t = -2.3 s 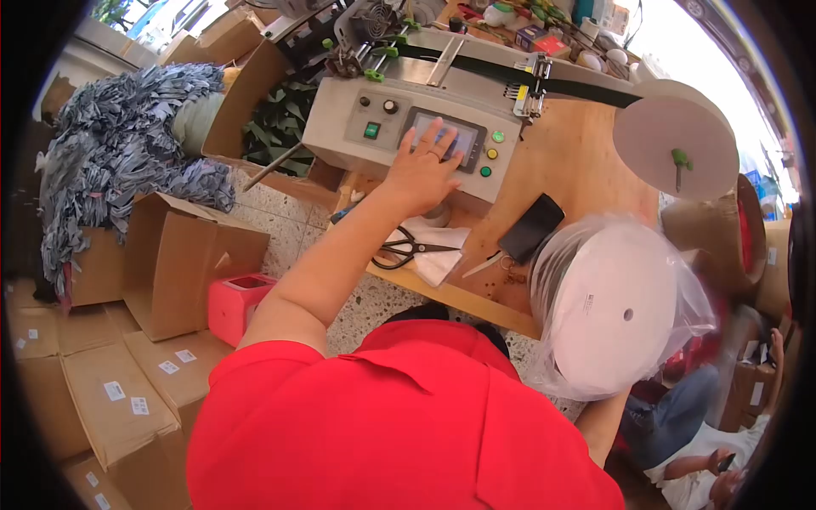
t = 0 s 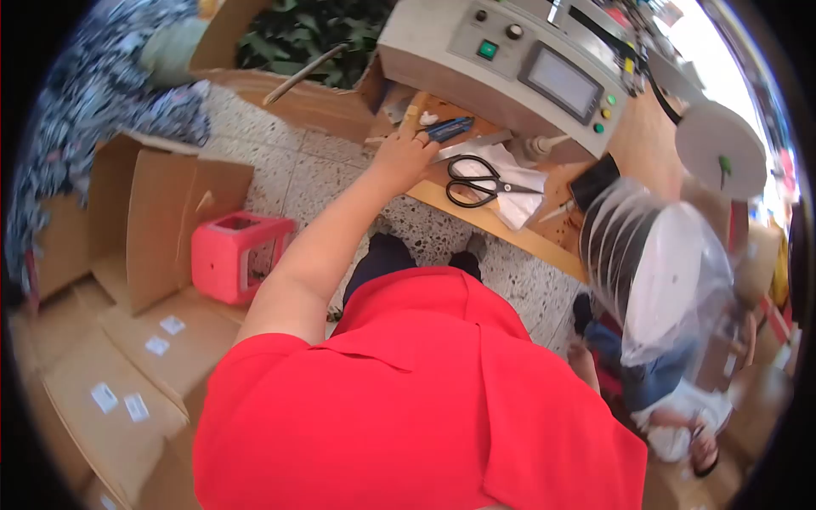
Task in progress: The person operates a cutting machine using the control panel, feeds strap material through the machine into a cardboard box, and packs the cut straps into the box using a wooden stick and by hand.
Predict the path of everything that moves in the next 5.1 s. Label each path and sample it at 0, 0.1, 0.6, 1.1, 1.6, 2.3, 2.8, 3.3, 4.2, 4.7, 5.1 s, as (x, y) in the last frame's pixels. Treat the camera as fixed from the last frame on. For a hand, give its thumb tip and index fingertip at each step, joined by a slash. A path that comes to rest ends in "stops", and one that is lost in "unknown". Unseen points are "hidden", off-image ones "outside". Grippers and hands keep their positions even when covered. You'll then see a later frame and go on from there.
flat metal ruler: (474, 144) (474, 144) (449, 145) (399, 35) outside outside outside outside (363, 31) (391, 30) (395, 42)
left hand: (423, 164)/(434, 147) (425, 161)/(438, 151) (410, 168)/(421, 160) (378, 109)/(399, 90) (244, 35)/(260, 18) (241, 44)/(256, 30) (246, 37)/(263, 26) (261, 10)/(277, 0) (301, 7)/(306, 1) outside outside
right hand: (557, 353)/(560, 345) (538, 344)/(542, 334) (451, 256)/(456, 232) (424, 95)/(430, 67) outside outside outside outside (314, 54)/(349, 36) (319, 56)/(358, 43) (318, 68)/(360, 56)

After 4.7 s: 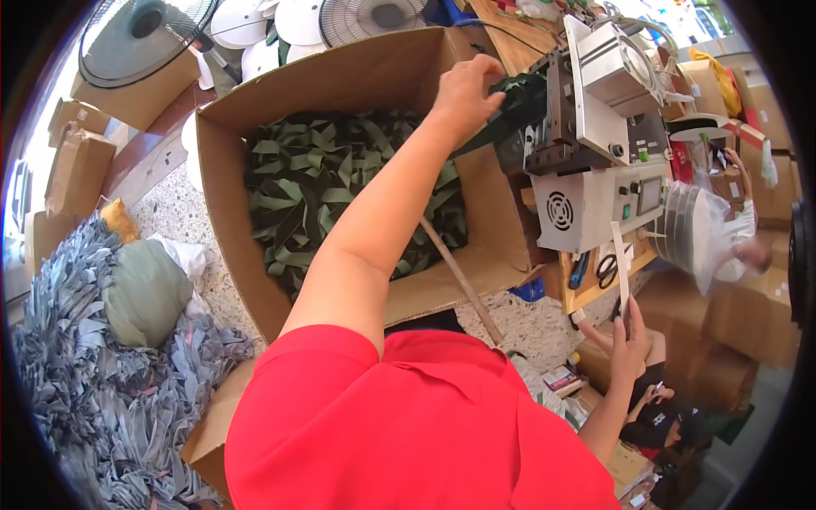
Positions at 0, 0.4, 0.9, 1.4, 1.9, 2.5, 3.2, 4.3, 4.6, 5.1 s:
flat metal ruler: (621, 265) (627, 275) (636, 275) (641, 290) (638, 298) (631, 295) (595, 262) (598, 269) (603, 281) (621, 206)
left hand: (509, 98)/(497, 78) (516, 111)/(510, 95) (331, 150)/(315, 141) (518, 118)/(509, 104) (356, 166)/(355, 158) (499, 123)/(492, 123) (473, 106)/(474, 111) (473, 296)/(468, 296) (465, 304)/(460, 290) (450, 311)/(454, 298)
right hand: (618, 322)/(630, 299) (624, 330)/(636, 308) (628, 326)/(641, 305) (632, 341)/(645, 321) (630, 345)/(642, 326) (618, 335)/(629, 322) (591, 288)/(600, 276) (594, 299)/(599, 295) (601, 306)/(601, 305) (613, 255)/(617, 237)

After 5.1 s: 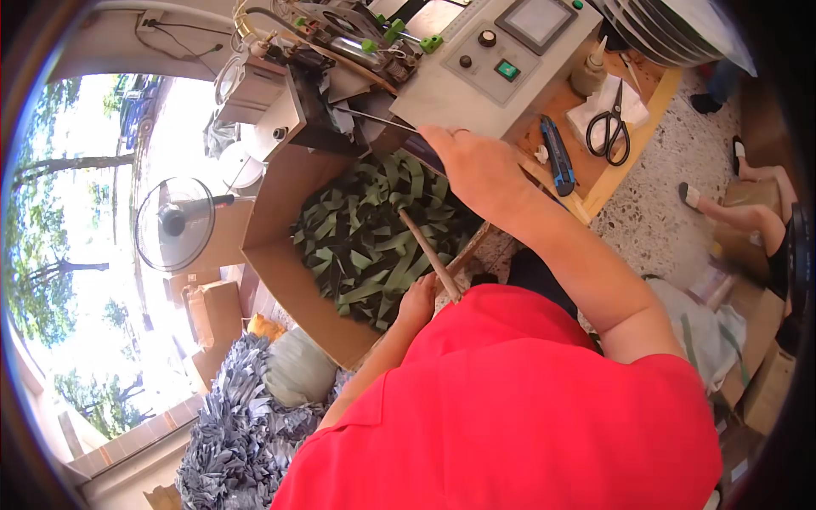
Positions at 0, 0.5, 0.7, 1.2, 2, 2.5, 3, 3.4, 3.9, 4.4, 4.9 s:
flat metal ruler: (377, 119) (345, 103) (338, 97) (354, 100) (474, 143) (501, 232) (517, 226) (505, 228) (518, 234) (506, 261) (567, 182)
left hand: (434, 289)/(435, 275) (433, 287)/(433, 278) (432, 287)/(432, 281) (431, 287)/(433, 281) (430, 288)/(436, 273) (430, 289)/(435, 275) (431, 288)/(435, 275) (430, 288)/(435, 274) (431, 288)/(435, 275) (431, 285)/(433, 272) (335, 180)/(340, 173)
right hand: (452, 154)/(433, 135) (394, 128)/(376, 113) (376, 119)/(367, 110) (393, 124)/(389, 117) (525, 213)/(516, 187) (535, 259)/(525, 249) (549, 246)/(539, 243) (560, 262)/(539, 243) (565, 262)/(553, 247) (546, 265)/(554, 263) (595, 222)/(594, 218)

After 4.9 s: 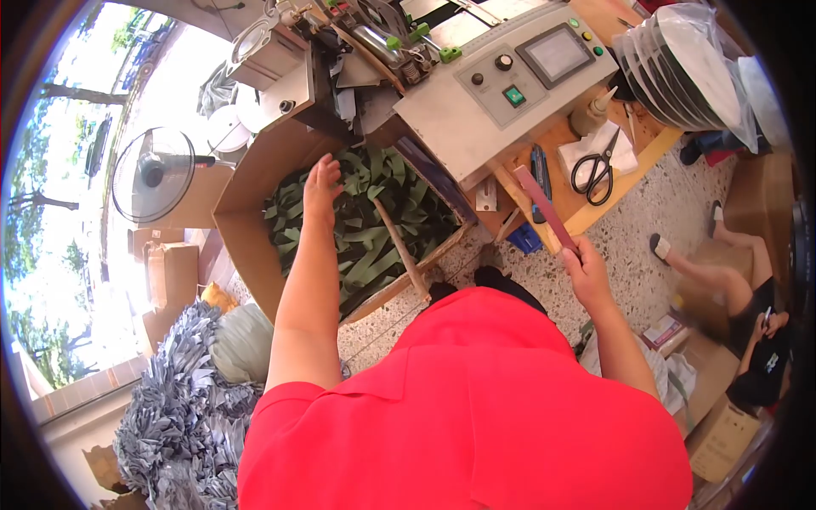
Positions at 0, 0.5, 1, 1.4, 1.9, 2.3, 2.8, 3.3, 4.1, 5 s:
flat metal ruler: (546, 210) (579, 213) (554, 179) (554, 190) stops
green strap: hidden hidden hidden hidden hidden hidden (316, 172) (318, 173) (307, 154) (303, 188)
left hand: (323, 163)/(329, 158) (333, 106)/(335, 102) (309, 133)/(313, 137) (305, 133)/(305, 135) (299, 141)/(299, 137) (284, 152)/(288, 155) (290, 167)/(289, 174) (309, 166)/(305, 175) (303, 169)/(299, 173) (310, 184)/(306, 187)
right hand: (564, 253)/(565, 249) (589, 255)/(586, 249) (562, 213)/(570, 189) (498, 12)/outside outside outside outside (633, 75)/(629, 67) (636, 137)/(635, 120) (581, 258)/(585, 242)

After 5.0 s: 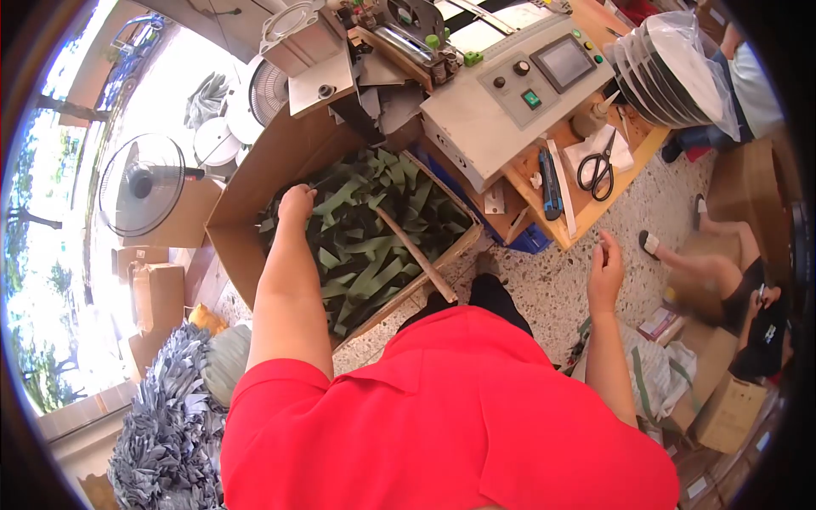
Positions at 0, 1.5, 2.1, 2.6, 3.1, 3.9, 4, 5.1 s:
wooden stick: (416, 254) (416, 254) (416, 254) (400, 233) (404, 238) (390, 243) stops
green strap: (310, 194) (644, 429) (608, 406) hidden hidden hidden hidden hidden
left hand: (318, 190)/(312, 193) (350, 154)/(346, 141) (372, 275)/(366, 257) (346, 305)/(343, 291) (346, 226)/(349, 215) (260, 294)/(261, 293) (279, 319)/(278, 321) (339, 247)/(338, 236)
right hand: (597, 247)/(599, 233) (682, 504)/(683, 499) (576, 404)/(596, 392) (422, 280)/(416, 258) (423, 282)/(416, 262) (395, 330)/(376, 294) (376, 361)/(348, 314) (531, 399)/(538, 383)

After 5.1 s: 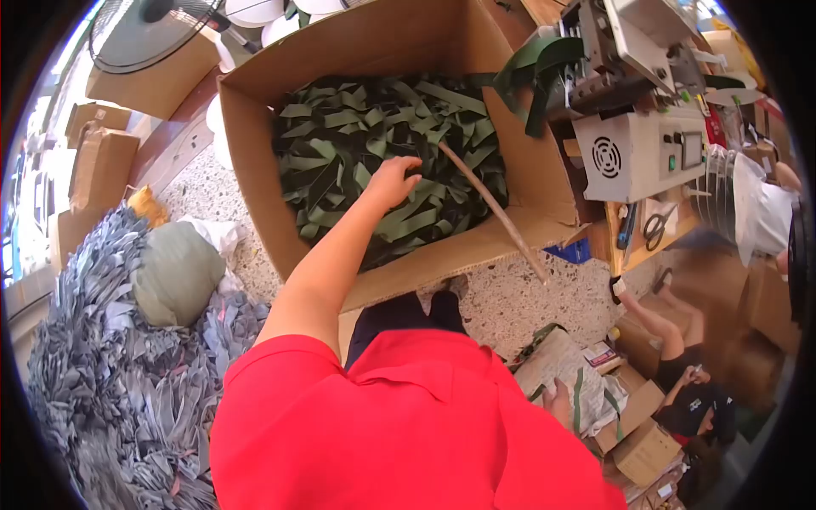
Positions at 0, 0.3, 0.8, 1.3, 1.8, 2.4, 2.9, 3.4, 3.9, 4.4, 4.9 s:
green strap: hidden (421, 104) (421, 78) (154, 125) (353, 185) (578, 315) (614, 396) (620, 421) (683, 409) (681, 422) (647, 392)
left hand: (418, 177)/(417, 163) (445, 125)/(441, 116) (413, 107)/(411, 88) (52, 195)/(46, 144) (257, 327)/(271, 218) (417, 279)/(416, 276) (488, 123)/(486, 75) (325, 132)/(319, 124) (426, 188)/(434, 154) (614, 415)/(643, 397) (617, 399)/(612, 399)
right hand: (545, 395)/(553, 381) (500, 375)/(512, 360) (565, 291)/(583, 269) (481, 181)/(500, 126) (367, 277)/(385, 182) (721, 415)/(707, 419) (672, 504)/(663, 503) (680, 457)/(671, 458) (734, 456)/(724, 459) (722, 449)/(715, 443) (713, 410)/(709, 406)

